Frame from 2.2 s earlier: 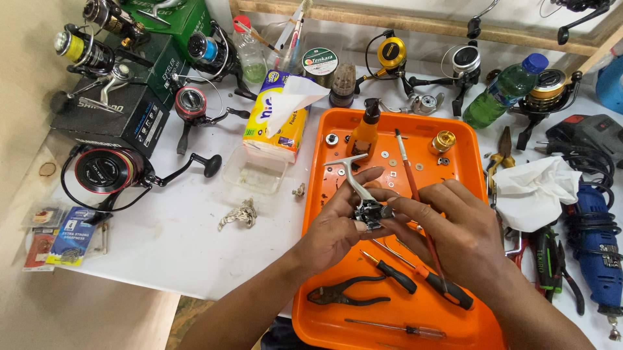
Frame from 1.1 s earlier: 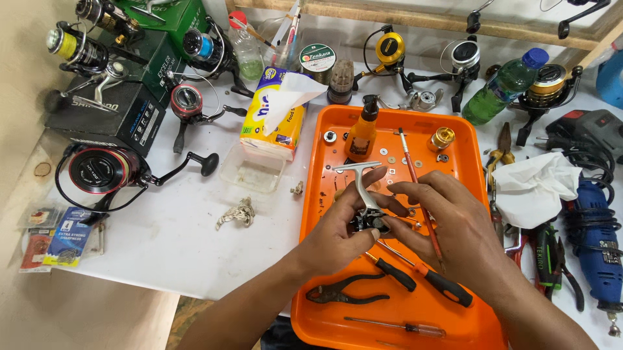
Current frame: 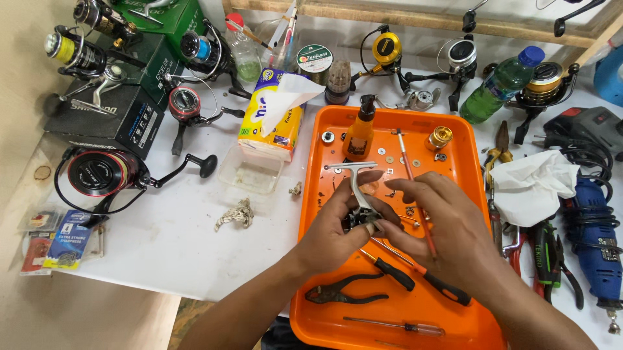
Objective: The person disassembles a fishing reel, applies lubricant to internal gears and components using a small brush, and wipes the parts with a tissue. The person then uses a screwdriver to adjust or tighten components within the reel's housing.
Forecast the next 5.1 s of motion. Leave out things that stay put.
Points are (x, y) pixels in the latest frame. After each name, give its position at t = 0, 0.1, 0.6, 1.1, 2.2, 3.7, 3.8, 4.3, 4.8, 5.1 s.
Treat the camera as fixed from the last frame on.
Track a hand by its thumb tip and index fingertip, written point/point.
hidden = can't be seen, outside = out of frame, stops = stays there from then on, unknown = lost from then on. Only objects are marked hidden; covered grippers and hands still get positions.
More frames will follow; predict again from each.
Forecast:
silver fishing reel body: (359, 200) (356, 194) (304, 161) (286, 151) (296, 154) (337, 139) stops
thin red-handled brush: (418, 196) (441, 188) (456, 187) (397, 176) (372, 184) (420, 188) (423, 191) (426, 190) (429, 190) (432, 189)
left hand: (378, 222)/(382, 177) (367, 211)/(366, 167) (312, 183)/(286, 120) (273, 158)/(284, 123) (270, 151)/(301, 130) (312, 138)/(344, 118) (312, 139)/(345, 119) (314, 141)/(349, 121) (316, 141)/(351, 123) (316, 138)/(354, 120)
right hand: (382, 223)/(389, 182) (403, 216)/(408, 173) (427, 187)/(413, 179) (375, 188)/(375, 184) (347, 190)/(354, 185) (397, 182)/(391, 170) (400, 183)/(391, 175) stops

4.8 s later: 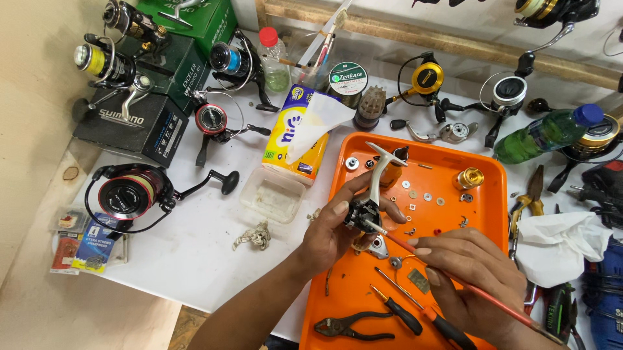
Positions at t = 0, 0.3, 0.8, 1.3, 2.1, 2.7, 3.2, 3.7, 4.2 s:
silver fishing reel body: (369, 198) (370, 201) (370, 201) (343, 180) (346, 185) (356, 192) stops
thin red-handled brush: (461, 282) (464, 282) (469, 278) (413, 251) (389, 246) (466, 259) (455, 250) (456, 247) (454, 243)
left hand: (347, 203)/(383, 178) (348, 204)/(387, 175) (348, 205)/(388, 174) (320, 182)/(348, 151) (322, 186)/(353, 158) (333, 195)/(369, 165) stops
right hand: (434, 269)/(422, 254) (433, 264)/(423, 254) (434, 261)/(428, 250) (386, 249)/(390, 243) (368, 246)/(377, 242) (427, 247)/(421, 234) (418, 240)/(411, 227) (418, 235)/(410, 225) (416, 232)/(409, 222)

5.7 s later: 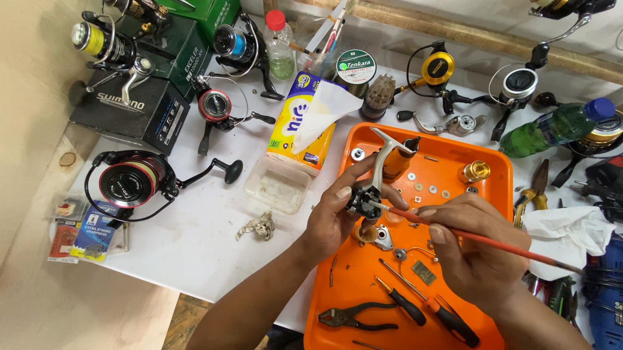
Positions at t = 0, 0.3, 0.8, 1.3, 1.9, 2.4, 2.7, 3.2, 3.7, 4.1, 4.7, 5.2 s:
silver fishing reel body: (372, 186) (371, 186) (372, 186) (372, 186) (373, 187) (373, 187) (352, 174) (353, 176) (356, 178) (358, 180) (361, 182) (369, 187)
thin red-handled brush: (475, 237) (473, 238) (476, 237) (477, 244) (472, 248) (471, 248) (484, 246) (404, 239) (403, 237) (402, 237) (495, 268) (469, 254)
left hand: (350, 188)/(385, 157) (349, 188)/(385, 156) (349, 188)/(385, 155) (350, 189)/(384, 155) (349, 189)/(385, 156) (349, 189)/(385, 156) (329, 179)/(356, 138) (329, 179)/(357, 140) (334, 183)/(363, 146) (336, 184)/(368, 149) (339, 186)/(372, 151) (345, 189)/(380, 151)
right hand: (436, 227)/(432, 214) (432, 229)/(428, 216) (434, 225)/(435, 217) (434, 231)/(431, 222) (433, 230)/(425, 223) (430, 230)/(424, 223) (450, 236)/(443, 231) (381, 236)/(387, 236) (382, 234)/(388, 235) (380, 237)/(385, 236) (459, 255)/(448, 238) (431, 239)/(423, 226)

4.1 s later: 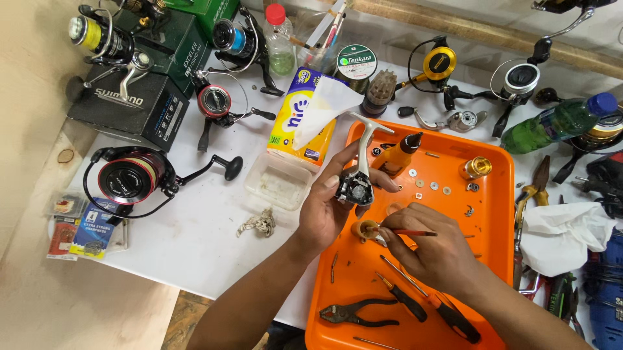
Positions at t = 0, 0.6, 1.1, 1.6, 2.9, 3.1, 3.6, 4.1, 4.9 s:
silver fishing reel body: (359, 174) (362, 176) (370, 181) (370, 181) (351, 164) (352, 165) (364, 176) (367, 179) (369, 180)
thin red-handled brush: (403, 231) (497, 261) (471, 247) (469, 247) (389, 220) (391, 221) (478, 236) (479, 241) (467, 249)
left hand: (337, 178)/(369, 143) (340, 180)/(373, 145) (346, 183)/(381, 145) (346, 183)/(383, 147) (330, 167)/(358, 131) (329, 168)/(358, 132) (340, 179)/(373, 144) (343, 182)/(379, 147) (346, 184)/(381, 147)
right hand: (381, 231)/(386, 230) (461, 248)/(450, 231) (433, 233)/(425, 219) (430, 231)/(423, 221) (373, 219)/(378, 222) (374, 220)/(378, 225) (450, 226)/(436, 211) (447, 227)/(434, 216) (429, 234)/(421, 223)

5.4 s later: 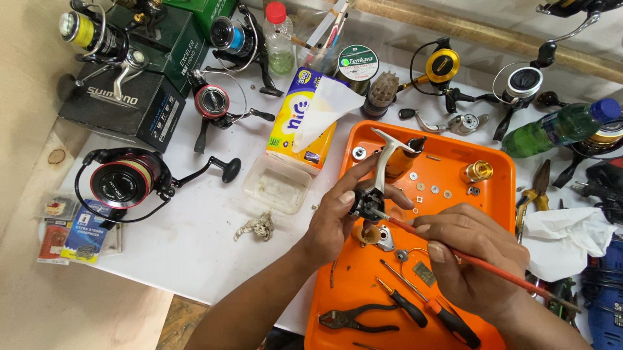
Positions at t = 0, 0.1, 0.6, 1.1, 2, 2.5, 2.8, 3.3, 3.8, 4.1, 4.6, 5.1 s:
silver fishing reel body: (376, 189) (374, 188) (375, 189) (375, 189) (372, 187) (373, 188) (372, 188) (373, 189) (371, 186) (369, 185) (370, 186) (348, 172)
thin red-handled brush: (475, 261) (478, 264) (482, 238) (484, 228) (484, 247) (488, 233) (487, 248) (482, 258) (415, 280) (437, 284) (478, 274) (445, 240)
left hand: (352, 193)/(387, 155) (352, 193)/(387, 154) (353, 192)/(387, 152) (351, 192)/(384, 152) (348, 188)/(386, 152) (350, 190)/(387, 152) (349, 190)/(388, 152) (351, 191)/(387, 152) (350, 188)/(385, 153) (348, 185)/(382, 151) (350, 187)/(386, 151) (325, 175)/(352, 136)
right hand: (437, 241)/(427, 231) (439, 248)/(431, 236) (439, 228)/(439, 217) (444, 219)/(441, 212) (449, 233)/(443, 222) (451, 220)/(444, 214) (450, 233)/(441, 217) (439, 240)/(435, 227) (401, 276)/(405, 259) (417, 277)/(413, 258) (443, 257)/(434, 236) (415, 233)/(412, 233)

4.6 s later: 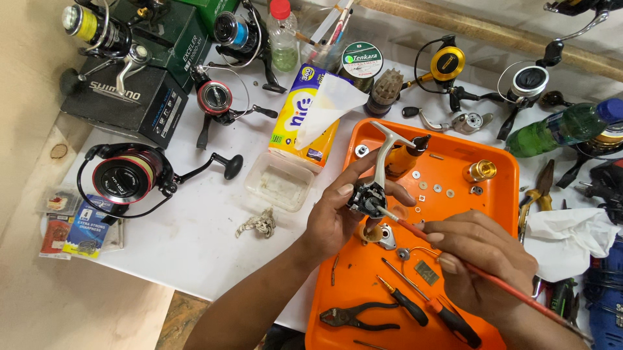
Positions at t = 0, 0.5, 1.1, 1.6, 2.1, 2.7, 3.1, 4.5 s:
silver fishing reel body: (374, 184) (352, 170) (352, 170) (369, 181) (368, 182) (368, 181) (369, 182) (358, 181)
thin red-handled brush: (482, 274) (449, 239) (418, 233) (488, 229) (489, 236) (439, 275) (443, 280) (515, 253)
left hand: (353, 185)/(390, 149) (328, 172)/(355, 134) (327, 175)/(356, 130) (344, 182)/(379, 145) (343, 184)/(380, 146) (342, 185)/(381, 146) (345, 183)/(383, 146) (332, 179)/(366, 137)
right hand: (446, 256)/(438, 235) (418, 232)/(415, 232) (394, 230)/(396, 232) (467, 223)/(453, 211) (464, 228)/(450, 217) (418, 265)/(416, 243) (423, 267)/(421, 247) (497, 243)/(497, 230)

